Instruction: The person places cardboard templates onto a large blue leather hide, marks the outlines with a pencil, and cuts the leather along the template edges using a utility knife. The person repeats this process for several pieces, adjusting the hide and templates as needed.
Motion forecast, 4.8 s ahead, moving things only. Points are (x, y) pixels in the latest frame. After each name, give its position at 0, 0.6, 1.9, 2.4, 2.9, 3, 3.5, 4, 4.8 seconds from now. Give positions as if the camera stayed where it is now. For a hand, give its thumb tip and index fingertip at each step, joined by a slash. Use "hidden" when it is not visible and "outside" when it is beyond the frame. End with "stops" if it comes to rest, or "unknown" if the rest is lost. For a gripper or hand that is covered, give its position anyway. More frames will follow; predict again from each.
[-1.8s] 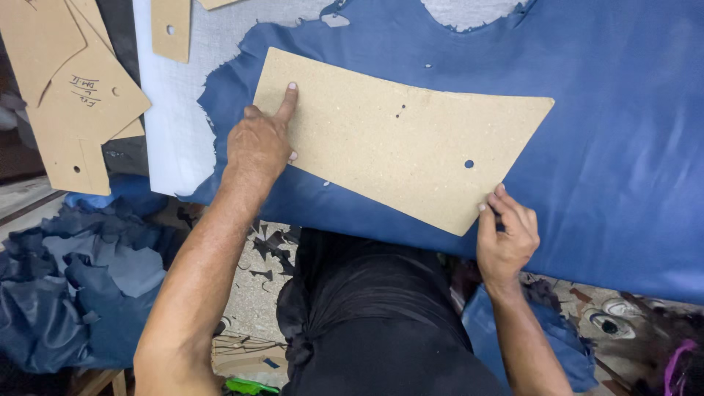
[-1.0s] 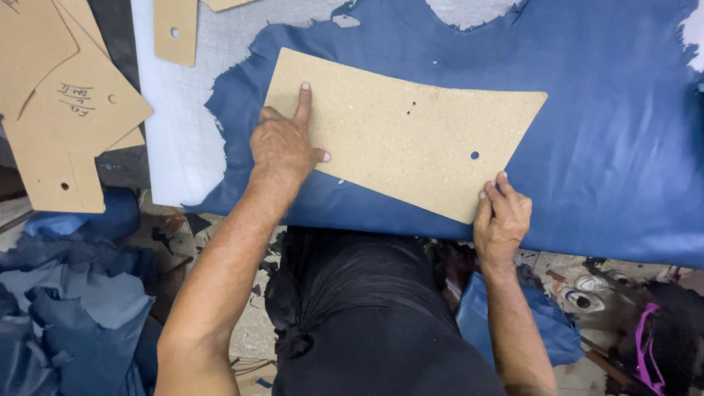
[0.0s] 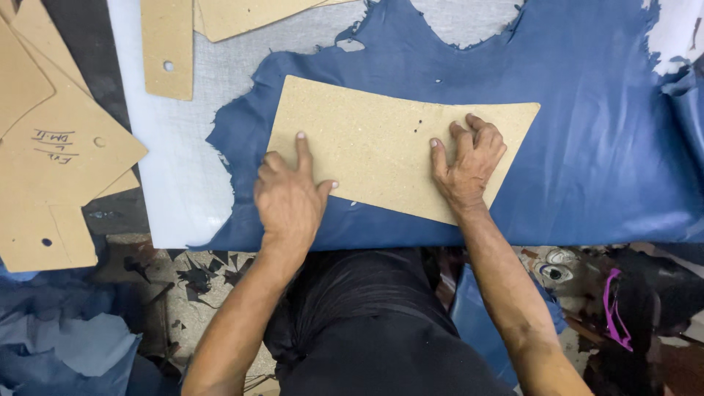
wide cardboard template: (398, 152) (461, 172) (454, 168) (435, 185) (384, 187) (378, 175) (365, 199) (373, 172) (438, 165)
large blue leather hide: (577, 143) (577, 143) (577, 143) (577, 143) (577, 143) (577, 143) (577, 143) (577, 143) (595, 145)
left hand: (331, 187)/(297, 137) (550, 289)/(551, 281) (417, 232)/(423, 225) (518, 273)/(522, 257) (297, 196)/(292, 189) (280, 185)/(272, 175) (382, 257)/(380, 242) (288, 180)/(277, 184) (272, 171)/(235, 167)
right hand: (436, 144)/(455, 128) (467, 147)/(472, 134) (470, 142)/(470, 129) (461, 156)/(463, 142) (457, 144)/(456, 134) (457, 142)/(456, 132) (464, 146)/(462, 133) (460, 147)/(460, 133) (325, 179)/(317, 152)

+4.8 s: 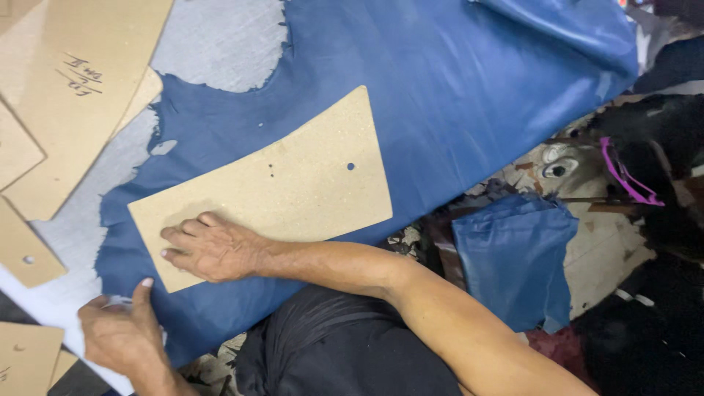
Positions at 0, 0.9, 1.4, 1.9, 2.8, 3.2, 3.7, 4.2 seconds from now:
wide cardboard template: (275, 198) (273, 196) (34, 320) stops
large blue leather hide: (412, 93) (408, 97) (363, 114) (385, 114) (209, 212) (192, 209) (193, 207) (202, 187)
left hand: (146, 281)/(108, 298) (124, 290)/(108, 298) unknown
right hand: (185, 266)/(164, 249) (223, 257)/(197, 233) (501, 69)/(512, 40) (546, 29)/(551, 17) (444, 60)/(458, 45) (322, 257)/(307, 219) (373, 64)/(378, 6) (378, 61)/(375, 14)

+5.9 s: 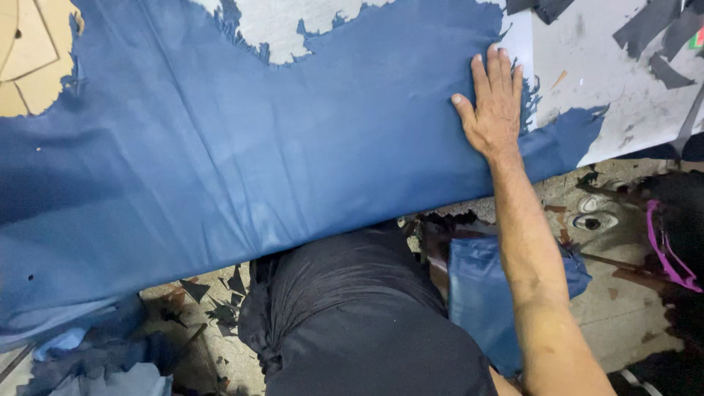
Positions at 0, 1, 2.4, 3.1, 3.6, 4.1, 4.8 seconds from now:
wide cardboard template: hidden (325, 173) (336, 163) stops
narrow curved cardboard template: outside outside outside outside outside (249, 15) (363, 85)
left hand: (30, 294)/outside (236, 224)/(217, 208) (153, 86)/(109, 53) (77, 49)/(71, 34) outside unknown
right hand: (455, 97)/(482, 59) (442, 183)/(445, 163) (254, 73)/(260, 30) (279, 77)/(282, 34) (270, 88)/(283, 41) (341, 111)/(336, 80) (469, 79)/(466, 56)

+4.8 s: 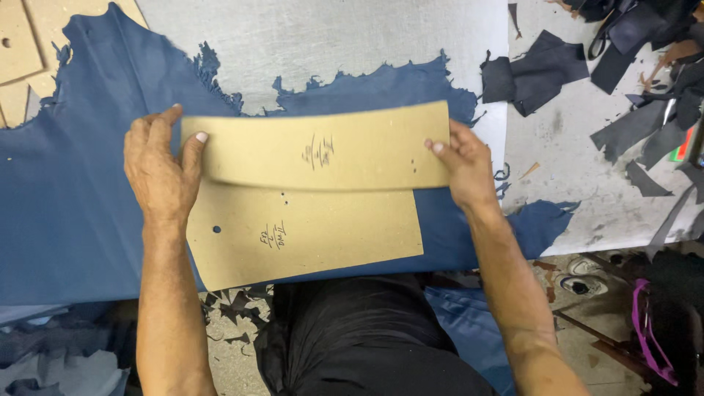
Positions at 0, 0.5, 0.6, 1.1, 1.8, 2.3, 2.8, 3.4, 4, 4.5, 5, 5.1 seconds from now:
wide cardboard template: (297, 229) (283, 247) (283, 251) (291, 244) stops
narrow curved cardboard template: (324, 148) (619, 37) (648, 43) (317, 149) (300, 133) (290, 132) (327, 125) (330, 135) (334, 128) (326, 139) stops
large blue leather hide: (121, 187) (121, 187) (121, 187) (121, 187) (121, 187) (145, 158) (163, 145) stops
slim metal utility knife: (669, 112) (669, 112) (669, 112) (669, 112) (669, 112) (669, 112) (669, 112) (669, 112) (669, 112) (669, 112) (671, 111) (615, 147)
left hand: (209, 144)/(188, 123) (264, 230)/(233, 197) (264, 235)/(232, 203) (227, 207)/(202, 183) (212, 181)/(195, 158) (214, 180)/(189, 160) (246, 177)/(219, 158) (239, 189)/(221, 166) (240, 174)/(227, 149) (237, 188)/(225, 171) (283, 247)/(282, 237) (286, 248)/(287, 238)
right hand: (435, 147)/(435, 123) (649, 35)/(681, 8) (660, 50)/(689, 25) (414, 118)/(410, 97) (500, 158)/(507, 146) (488, 157)/(498, 156) (441, 144)/(441, 128) (438, 150)/(437, 138) (447, 147)/(447, 137) (549, 156)/(564, 133) (682, 126)/(691, 113) (634, 145)/(642, 134)

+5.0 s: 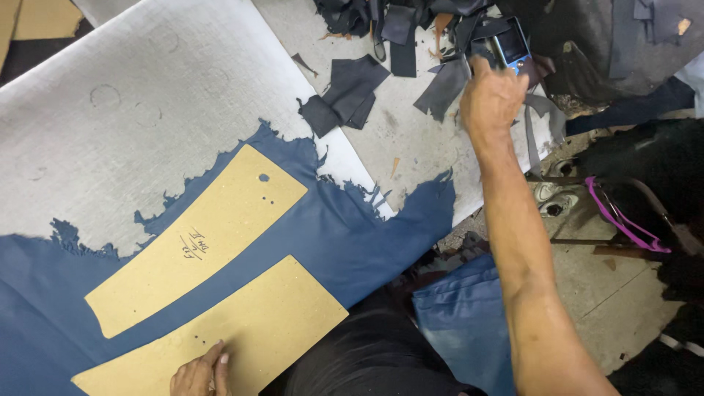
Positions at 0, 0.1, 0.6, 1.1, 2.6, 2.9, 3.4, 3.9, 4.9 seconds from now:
slim metal utility knife: (466, 68) (448, 114) (377, 116) (487, 169) (215, 226) (145, 255) (168, 254) (307, 135) (357, 178)
left hand: (224, 353)/(220, 343) (224, 353)/(221, 344) (234, 355)/(232, 341) (221, 368)/(222, 357) (181, 301)/(118, 297) (192, 279)/(127, 286) (196, 285)/(123, 294) (203, 268)/(140, 262) (301, 199)/(261, 164)
right hand: (468, 81)/(467, 70) (446, 112)/(446, 101) (383, 127)/(370, 127) (483, 171)/(482, 172) (196, 253)/(172, 240) (124, 273)/(110, 271) (167, 265)/(144, 259) (297, 142)/(286, 140) (358, 178)/(341, 178)

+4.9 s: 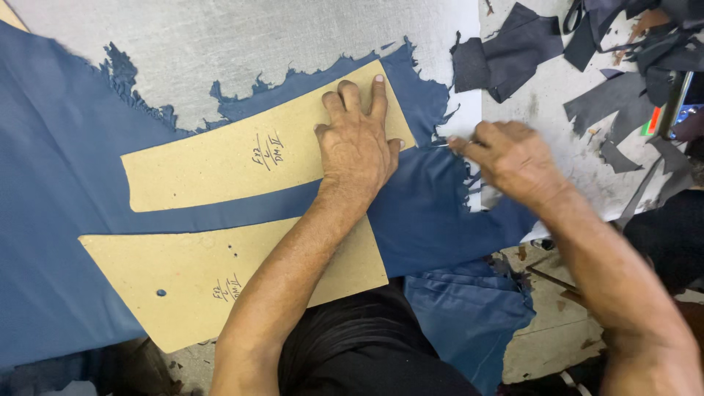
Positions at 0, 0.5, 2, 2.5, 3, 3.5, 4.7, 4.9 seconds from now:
slim metal utility knife: (453, 143) hidden (218, 202) (223, 218) (242, 199) (430, 142) (445, 133) (445, 133)
left hand: (399, 145)/(375, 81) (385, 136)/(373, 83) (231, 123)/(265, 126) (228, 122)/(266, 119) (218, 124)/(250, 126) (127, 134)/(216, 127) (218, 186)/(205, 140) (218, 189)/(206, 143)
right hand: (474, 150)/(453, 141) (514, 154)/(512, 140) (167, 214)/(170, 199) (179, 238)/(186, 220) (193, 217)/(170, 193) (405, 155)/(376, 142) outside outside

